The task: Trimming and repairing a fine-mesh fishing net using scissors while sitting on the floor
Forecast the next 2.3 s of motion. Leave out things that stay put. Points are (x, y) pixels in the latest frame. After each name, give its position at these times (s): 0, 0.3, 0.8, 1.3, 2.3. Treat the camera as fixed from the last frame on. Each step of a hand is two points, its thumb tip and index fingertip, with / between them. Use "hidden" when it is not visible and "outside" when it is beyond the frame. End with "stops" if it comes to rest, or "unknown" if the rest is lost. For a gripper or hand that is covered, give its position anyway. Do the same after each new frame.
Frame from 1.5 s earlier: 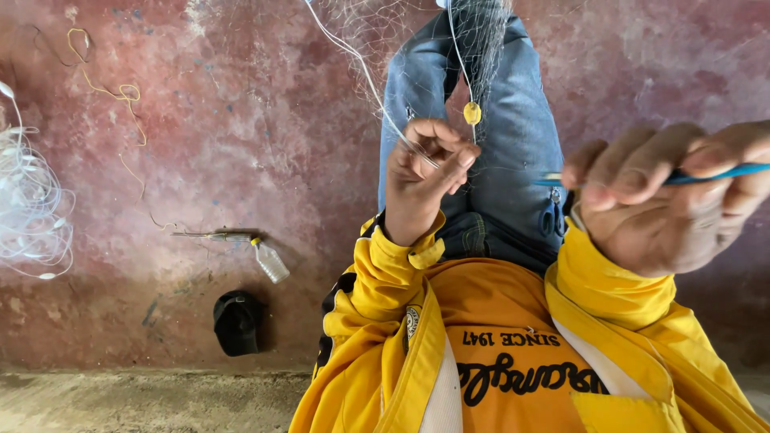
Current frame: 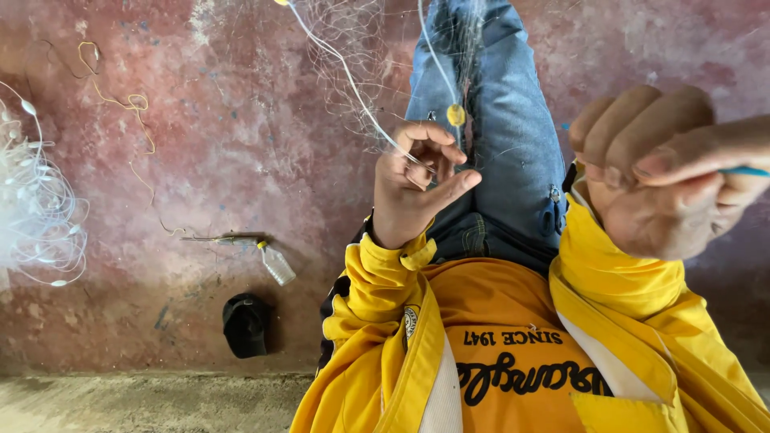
blue netting needle: (674, 154) (662, 147) (504, 165) (529, 164) (570, 172)
fine-mesh fishing net with white cord and yellow floats: (415, 78) (403, 79) (401, 88) (399, 86) (401, 78)
left hand: (476, 178)/(448, 144) (444, 153)/(436, 146) (415, 158)/(410, 148) (417, 149)/(412, 142) (404, 148)/(397, 132)
right hand: (703, 181)/(631, 183) (726, 185)/(655, 179) (457, 184)/(449, 153) (494, 180)/(484, 182) (507, 179)/(528, 154)

